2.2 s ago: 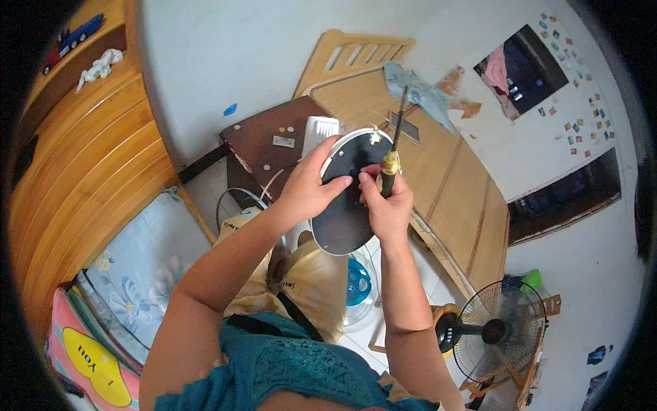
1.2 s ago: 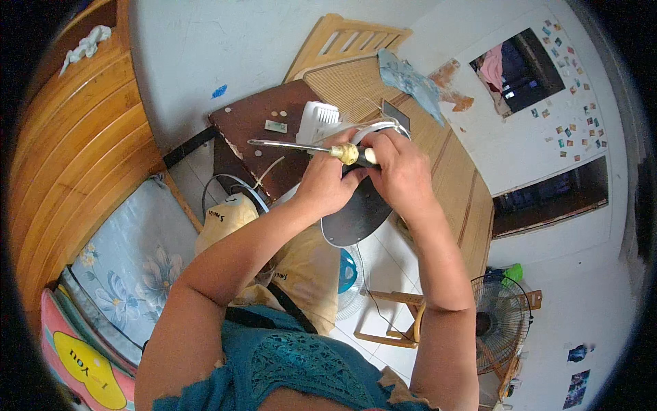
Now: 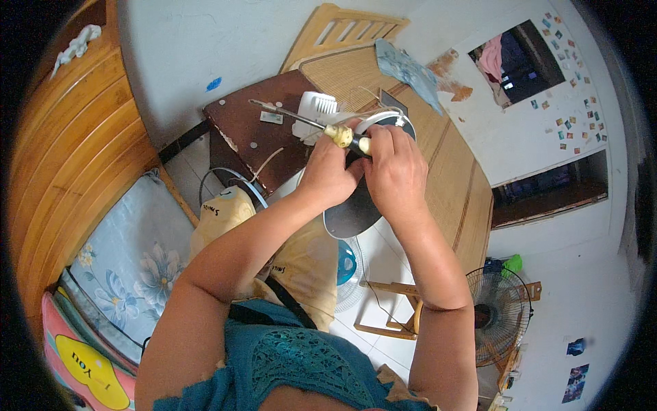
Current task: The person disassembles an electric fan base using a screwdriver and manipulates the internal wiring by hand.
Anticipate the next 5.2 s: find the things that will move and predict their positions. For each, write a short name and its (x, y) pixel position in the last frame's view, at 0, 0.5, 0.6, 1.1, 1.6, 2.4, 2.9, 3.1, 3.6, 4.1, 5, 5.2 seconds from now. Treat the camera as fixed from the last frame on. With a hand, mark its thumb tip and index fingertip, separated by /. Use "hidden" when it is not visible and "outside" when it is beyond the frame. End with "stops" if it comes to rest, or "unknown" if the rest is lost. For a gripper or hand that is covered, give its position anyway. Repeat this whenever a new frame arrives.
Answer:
screwdriver with black and yellow handle: (339, 135) (334, 167) (335, 174) (408, 169) (414, 197) (419, 193) (417, 181) (410, 185) (412, 184) (412, 180) (454, 167) (419, 165)
left hand: (364, 163)/(362, 124) (353, 160)/(353, 121) (353, 158)/(351, 120) (358, 151)/(349, 123) (353, 147)/(359, 128) (354, 145)/(360, 130) (353, 143)/(360, 129) (351, 143)/(357, 129) (350, 142)/(354, 130) (348, 139)/(351, 128) (352, 137)/(349, 131) (353, 137)/(348, 132)
right hand: (372, 154)/(373, 135) (367, 156)/(363, 137) (368, 158)/(364, 140) (426, 202)/(427, 186) (434, 231)/(439, 210) (441, 229)/(444, 199) (444, 222)/(453, 193) (440, 227)/(453, 205) (443, 226)/(452, 203) (445, 223)/(452, 198) (442, 194)/(449, 195) (396, 179)/(400, 179)

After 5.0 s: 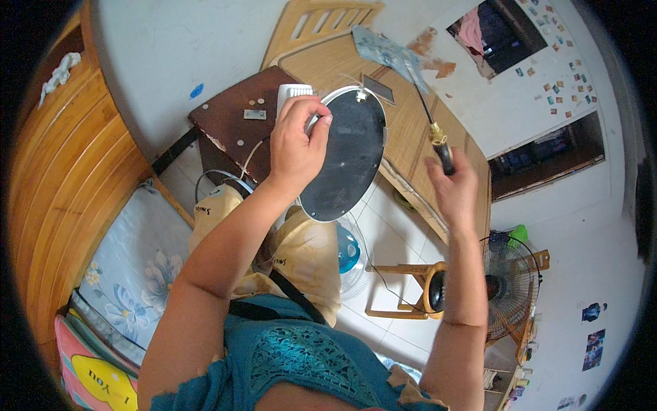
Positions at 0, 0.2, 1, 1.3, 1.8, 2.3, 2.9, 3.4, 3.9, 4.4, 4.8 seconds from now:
white electric fan with black oval base plate: (343, 155) (344, 152) (347, 158) (348, 159) (311, 167) (313, 160) (211, 259) (180, 285) (191, 270) stops
screwdriver with black and yellow handle: (436, 135) (402, 139) (404, 140) (404, 139) (382, 150) (379, 116) (250, 142) (183, 187) (226, 158) (272, 215) (283, 231)
small metal screw: hidden hidden hidden hidden hidden hidden hidden hidden (201, 227) (205, 229) (213, 243)
left hand: (327, 118)/(323, 112) (328, 117)/(322, 114) (198, 166)/(195, 162) (157, 256)/(154, 253) (224, 179)/(214, 151) (291, 144)/(269, 119) (175, 277)/(137, 242) (155, 303)/(120, 280) (162, 280)/(133, 259) (165, 285)/(137, 268) (166, 286)/(138, 268)
right hand: (428, 164)/(436, 164) (381, 155)/(385, 155) (384, 159)/(388, 162) (385, 160)/(389, 162) (358, 169)/(357, 153) (354, 136)/(355, 124) (238, 199)/(233, 177) (189, 231)/(183, 217) (230, 202)/(230, 194) (312, 219)/(304, 201) (319, 233)/(312, 216)

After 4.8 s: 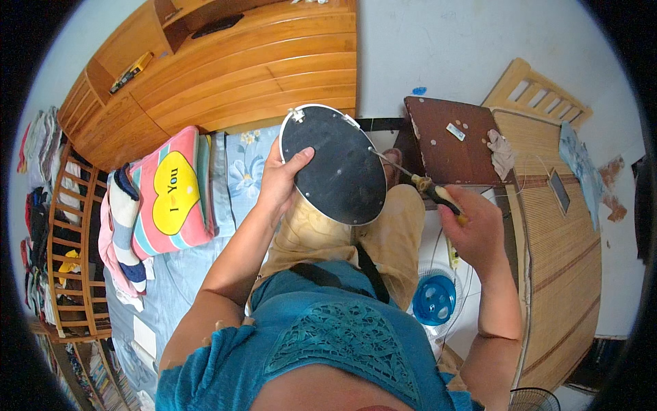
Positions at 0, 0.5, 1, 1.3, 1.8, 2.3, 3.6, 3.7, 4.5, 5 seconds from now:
small metal screw: (371, 149) (374, 148) (378, 149) (378, 151) (377, 156) stops
left hand: (312, 151)/(303, 130) (316, 150)/(305, 130) (319, 153)/(308, 131) (322, 155)/(311, 131) stops
right hand: (445, 209)/(449, 190) (445, 209)/(451, 191) (443, 211)/(450, 203) (440, 202)/(447, 200) (447, 204)/(446, 190) (442, 195)/(438, 206) (446, 183)/(445, 173) (445, 181)/(445, 171) (447, 183)/(450, 175) (444, 188)/(446, 178)

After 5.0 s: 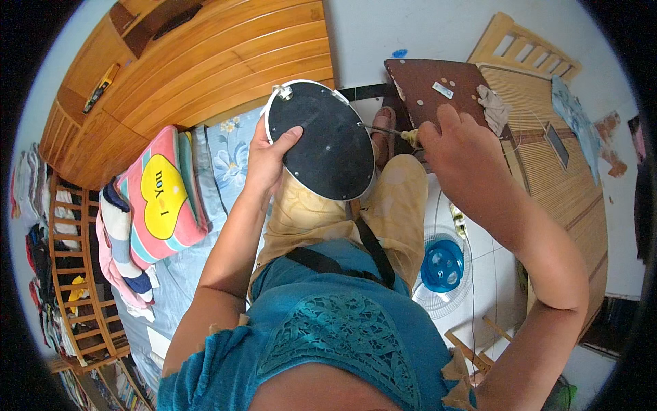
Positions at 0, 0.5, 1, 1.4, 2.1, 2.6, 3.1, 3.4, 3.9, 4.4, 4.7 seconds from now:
white electric fan with black oval base plate: (320, 141) (320, 141) (319, 142) (320, 141) (318, 138) (319, 137) (322, 141) (325, 141) (324, 141) (335, 142) (323, 149)
screwdriver with black and yellow handle: (412, 137) (411, 136) (423, 134) (374, 135) (346, 143) (375, 118) (374, 120) (375, 115) (370, 112) (380, 115) (366, 114)
small metal screw: (360, 124) (360, 125) (354, 118) (313, 93) (284, 116) hidden hidden hidden hidden hidden hidden
right hand: (438, 149)/(438, 137) (436, 144)/(438, 135) (455, 142)/(454, 131) (378, 149)/(386, 136) (353, 154)/(357, 143) (359, 133)/(372, 120) (359, 139)/(372, 127) (361, 137)/(375, 123) (359, 136)/(371, 126) (368, 139)/(374, 132) (357, 144)/(362, 132)

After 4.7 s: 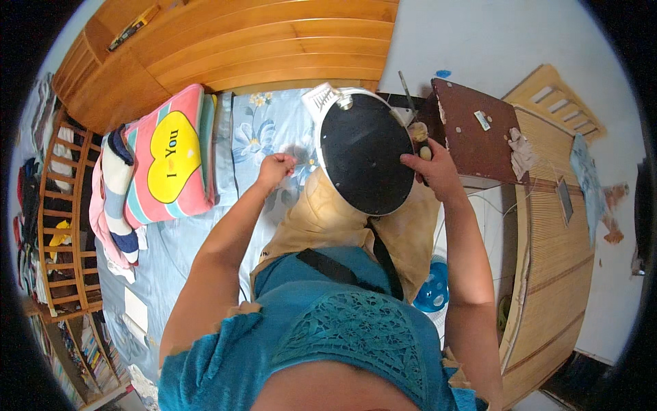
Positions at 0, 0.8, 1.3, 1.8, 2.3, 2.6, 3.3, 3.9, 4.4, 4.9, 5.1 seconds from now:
white electric fan with black oval base plate: (366, 152) (350, 103) (357, 95) (359, 99) (361, 104) (360, 107) (356, 114) (355, 113) (356, 114) (364, 118) (363, 115)
screwdriver with black and yellow handle: (418, 130) (421, 97) (451, 150) (444, 204) (442, 202) (445, 205) (441, 209) (441, 208) (439, 210) (443, 202) (447, 202)
small metal screw: hidden (384, 159) (385, 151) (390, 156) (399, 163) (401, 166) (401, 171) (400, 170) (402, 170) (410, 172) (409, 169)
left hand: (294, 164)/(296, 164) (322, 92)/(320, 77) (330, 77)/(330, 65) (334, 87)/(333, 71) (336, 93)/(333, 75) (335, 99)/(331, 79) (345, 126)/(328, 97) (345, 126)/(326, 97) (347, 129)/(325, 99) (357, 135)/(333, 100) (356, 130)/(332, 97)
right hand: (403, 157)/(408, 146) (400, 113)/(403, 112) (464, 181)/(465, 158) (463, 229)/(462, 204) (459, 228)/(460, 203) (461, 228)/(460, 210) (462, 234)/(457, 210) (462, 233)/(460, 211) (461, 232)/(454, 217) (461, 234)/(460, 208) (465, 226)/(468, 215)

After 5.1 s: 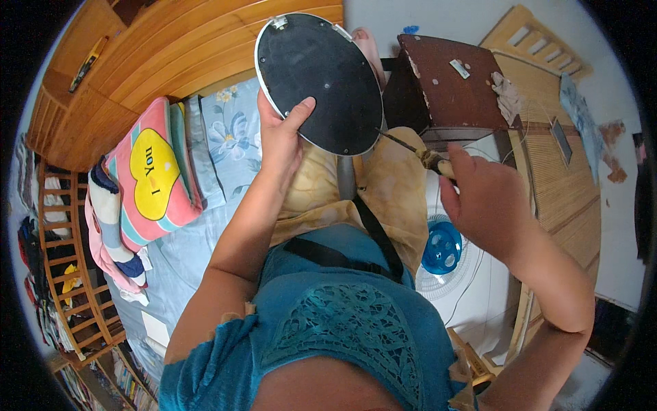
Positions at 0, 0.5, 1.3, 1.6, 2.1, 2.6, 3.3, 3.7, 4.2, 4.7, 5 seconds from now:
white electric fan with black oval base plate: (319, 84) (317, 84) (318, 84) (321, 86) (324, 87) (320, 85) (311, 91) (301, 95) (300, 111) (290, 121) (300, 112)
screwdriver with black and yellow handle: (428, 158) (428, 159) (429, 160) (429, 161) (424, 158) (427, 145) (419, 152) (408, 156) (388, 185) (379, 198) (390, 198)
small metal screw: (378, 130) (374, 131) (376, 130) (377, 132) (382, 134) (378, 130) (368, 138) (357, 146) (340, 177) (333, 187) (353, 179)
right hand: (453, 182)/(456, 170) (456, 174)/(460, 167) (457, 181)/(456, 163) (457, 180)/(457, 165) (451, 184)/(449, 168) (452, 164)/(460, 153) (455, 171)/(453, 157) (442, 177)/(448, 169) (428, 201)/(426, 188) (411, 221)/(413, 207) (417, 228)/(411, 204)

